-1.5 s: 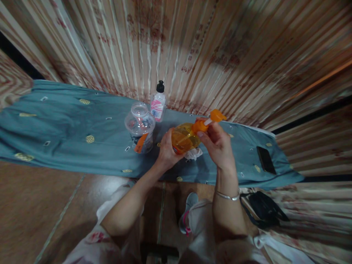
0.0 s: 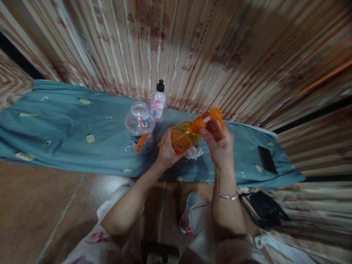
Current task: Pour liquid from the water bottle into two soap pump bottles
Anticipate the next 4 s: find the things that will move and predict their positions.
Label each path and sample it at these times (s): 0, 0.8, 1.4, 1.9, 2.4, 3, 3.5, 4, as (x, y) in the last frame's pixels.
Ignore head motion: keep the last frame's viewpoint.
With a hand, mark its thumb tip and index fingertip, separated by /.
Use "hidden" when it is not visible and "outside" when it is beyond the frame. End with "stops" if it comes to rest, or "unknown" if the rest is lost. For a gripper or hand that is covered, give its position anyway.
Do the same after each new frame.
right hand: (199, 130)/(201, 114) (196, 132)/(197, 122) (198, 131)/(200, 115) (195, 132)/(200, 115) (194, 131)/(201, 118) (196, 131)/(202, 116) (195, 132)/(201, 119) (193, 131)/(195, 122)

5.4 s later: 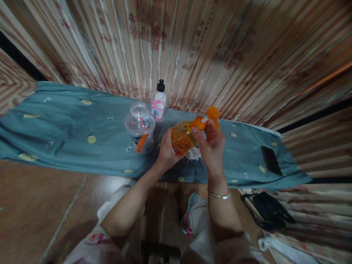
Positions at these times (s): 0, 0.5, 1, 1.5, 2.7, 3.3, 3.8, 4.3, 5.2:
orange soap pump bottle: (184, 137) (183, 137) (183, 137) (183, 137) (183, 137) (183, 138) (183, 137) (183, 135) (212, 120)
orange pump head: (206, 118) (206, 118) (205, 117) (205, 117) (203, 118) (204, 118) (202, 117) (198, 114) (234, 86)
left hand: (185, 151)/(175, 128) (186, 151)/(174, 128) (185, 151)/(173, 128) (184, 151)/(174, 128) (185, 151)/(173, 128) (185, 151)/(175, 128) (185, 150)/(174, 128) (184, 150)/(170, 127) (199, 143)/(193, 125)
right hand: (193, 129)/(197, 121) (194, 130)/(197, 120) (195, 129)/(195, 122) (194, 129)/(195, 121) (194, 128)/(197, 122) (193, 127)/(198, 123) (188, 129)/(197, 121) (174, 139)/(187, 127) (210, 119)/(219, 108)

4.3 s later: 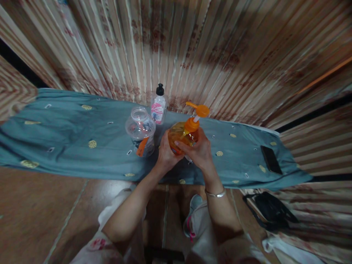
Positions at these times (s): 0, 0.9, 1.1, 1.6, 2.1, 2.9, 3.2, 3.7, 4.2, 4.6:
orange soap pump bottle: (183, 137) (211, 121) (213, 117) (213, 108) (213, 109) (217, 115) (216, 118) stops
orange pump head: (197, 117) (231, 89) (228, 89) (223, 86) (229, 87) (234, 93) stops
left hand: (185, 153)/(170, 130) (199, 145)/(193, 127) (203, 137)/(197, 122) (208, 124)/(202, 109) (205, 127)/(204, 113) (205, 137)/(207, 119) (204, 145)/(202, 127) (179, 157)/(181, 141) (168, 164)/(175, 155) (167, 162)/(172, 152)
right hand: (174, 142)/(187, 130) (209, 121)/(217, 110) (209, 118)/(214, 107) (209, 112)/(211, 101) (211, 116)/(213, 107) (212, 126)/(213, 117) (212, 126)/(214, 119) (196, 145)/(198, 139) (188, 153)/(185, 150) (184, 149)/(185, 141)

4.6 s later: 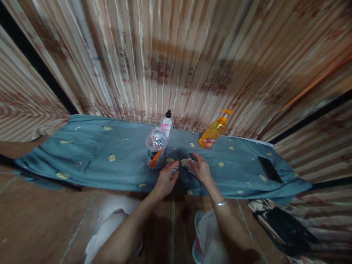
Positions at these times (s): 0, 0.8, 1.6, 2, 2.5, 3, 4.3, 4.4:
clear soap bottle with pink label: (166, 128) hidden (193, 164) (194, 173) (188, 171) stops
black bottle cap: (168, 114) hidden (210, 147) (206, 149) (197, 148) stops
left hand: (176, 171)/(180, 163) (181, 169)/(178, 154) (192, 178)/(183, 154) (196, 191)/(190, 164) (190, 189)/(182, 163) (188, 188)/(180, 163) stops

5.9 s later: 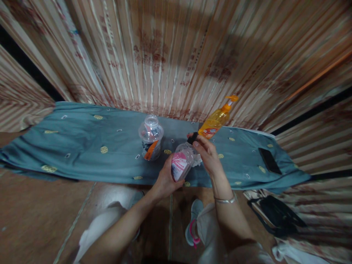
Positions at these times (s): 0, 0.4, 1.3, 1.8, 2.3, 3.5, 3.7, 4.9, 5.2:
clear soap bottle with pink label: (182, 162) (182, 161) (175, 157) (177, 151) (177, 148) (206, 142) stops
black bottle cap: (193, 138) (205, 132) hidden hidden hidden (174, 151) stops
clear water bottle with orange handle: (151, 139) (151, 139) (151, 139) (151, 139) (151, 139) (151, 139) (151, 139) (154, 122) (155, 118)
crumpled white tissue: (197, 160) (197, 160) (197, 160) (197, 160) (195, 156) (188, 155) stops
left hand: (183, 180)/(175, 154) (181, 180)/(174, 153) (177, 174)/(166, 150) (181, 170)/(168, 144) (181, 166)/(169, 143) (161, 158)/(134, 134) (156, 156)/(127, 138) unknown
right hand: (192, 142)/(190, 138) (204, 136)/(201, 133) unknown

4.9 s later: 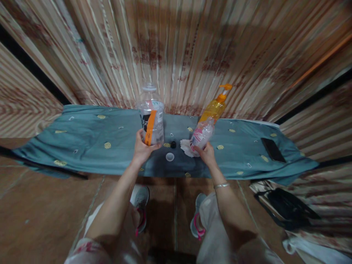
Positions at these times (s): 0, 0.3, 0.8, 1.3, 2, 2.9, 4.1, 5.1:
clear water bottle with orange handle: (149, 115) (150, 110) (156, 111) (162, 117) (166, 126) (167, 124) (162, 129) (160, 128)
right hand: (194, 146)/(198, 143) (193, 143)/(198, 142) (193, 144)/(199, 142) (193, 144)/(199, 142) (196, 143)/(201, 139) (195, 142)/(201, 135) stops

